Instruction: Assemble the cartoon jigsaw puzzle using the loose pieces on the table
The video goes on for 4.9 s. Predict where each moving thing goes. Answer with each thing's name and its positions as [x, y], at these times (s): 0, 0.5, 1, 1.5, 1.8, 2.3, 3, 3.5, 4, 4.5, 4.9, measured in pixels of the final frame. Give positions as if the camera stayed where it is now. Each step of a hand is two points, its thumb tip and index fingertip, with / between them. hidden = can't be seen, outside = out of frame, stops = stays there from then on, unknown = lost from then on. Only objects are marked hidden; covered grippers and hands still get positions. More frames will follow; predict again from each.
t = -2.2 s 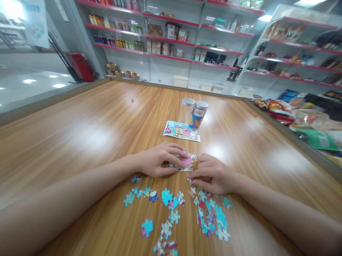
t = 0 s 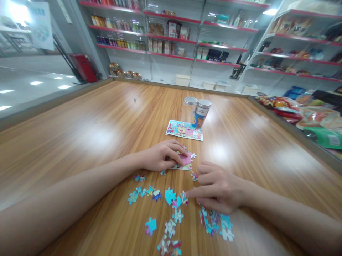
pale green edge puzzle piece: [170, 228] [170, 228] [170, 228] [170, 228] [170, 228] [172, 226] [188, 212] [191, 210] [190, 212] [192, 209] [191, 208]
turquoise and magenta puzzle piece: [177, 203] [176, 203] [180, 201] [183, 201] [192, 189] stops
pale blue patterned puzzle piece: [178, 216] [178, 216] [178, 216] [178, 216] [178, 216] [181, 209] hidden hidden hidden hidden hidden
right hand: [199, 198]/[189, 196] [201, 215]/[180, 202] [201, 215]/[182, 204] [201, 211]/[181, 203] [200, 220]/[182, 215] [200, 235]/[180, 230] [191, 219]/[188, 209] [196, 207]/[190, 203] [194, 216]/[191, 208] [194, 218]/[192, 205] [192, 216]/[194, 204]

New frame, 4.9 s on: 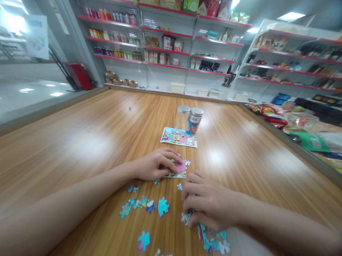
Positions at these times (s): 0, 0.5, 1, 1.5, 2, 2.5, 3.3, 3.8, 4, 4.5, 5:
right hand: [187, 227]/[189, 215] [185, 226]/[186, 211] [184, 224]/[187, 211] [190, 200]/[187, 202] [193, 191]/[192, 194] [194, 195]/[192, 198] [193, 193]/[190, 196] [192, 193]/[188, 196] [195, 191]/[190, 195] [199, 187]/[195, 192] [197, 182]/[196, 188]

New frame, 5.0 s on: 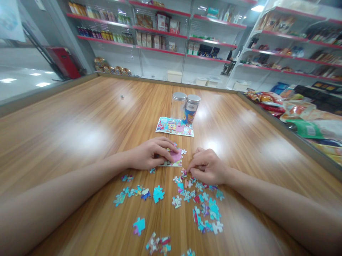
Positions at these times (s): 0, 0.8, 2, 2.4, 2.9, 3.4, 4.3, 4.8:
left hand: [168, 159]/[175, 164] [167, 160]/[175, 164] [167, 160]/[174, 163] [167, 160]/[174, 163] [168, 160]/[175, 163] [163, 143]/[168, 142] [156, 148]/[153, 150] [162, 147]/[161, 148]
right hand: [193, 169]/[192, 175] [195, 177]/[199, 182] [207, 211]/[204, 200] [203, 204]/[202, 198] [205, 200]/[202, 197] [194, 162]/[196, 163] [192, 164]/[192, 165] [191, 164]/[191, 165]

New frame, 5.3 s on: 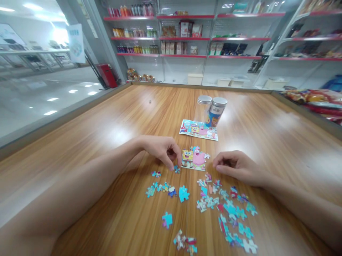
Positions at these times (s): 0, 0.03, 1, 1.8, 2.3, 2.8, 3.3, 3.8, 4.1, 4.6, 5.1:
left hand: [173, 173]/[179, 168] [173, 174]/[179, 170] [172, 168]/[176, 172] [184, 158]/[184, 159] [183, 158]/[183, 158] [188, 149]/[188, 149] [193, 163]/[200, 161] stops
right hand: [215, 168]/[215, 170] [215, 168]/[215, 171] [215, 169]/[214, 171] [215, 176]/[209, 178] [215, 177]/[210, 178] [209, 184]/[210, 176] [211, 182]/[210, 175] [212, 178]/[210, 177] [211, 178]/[210, 177] [210, 176]/[212, 176] [207, 214]/[210, 216]

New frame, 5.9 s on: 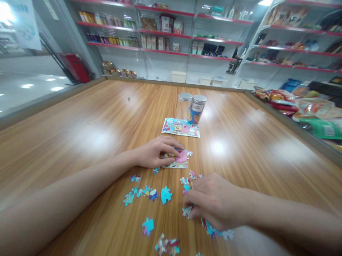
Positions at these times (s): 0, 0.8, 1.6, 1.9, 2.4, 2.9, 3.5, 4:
pale green edge puzzle piece: [187, 211] [192, 160] [190, 164] stops
left hand: [176, 161]/[183, 160] [175, 162]/[183, 159] [175, 167]/[185, 159] [175, 167]/[185, 159] [175, 167]/[185, 159] [176, 166]/[186, 159] [175, 160]/[184, 156] [172, 145]/[175, 148]
right hand: [191, 214]/[189, 209] [193, 161]/[194, 160] [193, 164]/[193, 164] [194, 161]/[193, 161] [195, 163]/[193, 164] [196, 162]/[193, 163] [199, 164]/[190, 163] [198, 159]/[192, 158]

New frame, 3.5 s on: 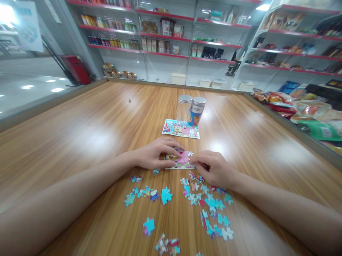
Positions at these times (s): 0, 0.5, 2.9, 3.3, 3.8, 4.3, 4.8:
left hand: [175, 161]/[184, 157] [172, 147]/[176, 149] unknown
right hand: [199, 165]/[191, 164] [198, 160]/[192, 159] [191, 144]/[189, 143] [194, 145]/[191, 146] [194, 145]/[191, 147] [195, 146]/[193, 149] [189, 157]/[185, 156]

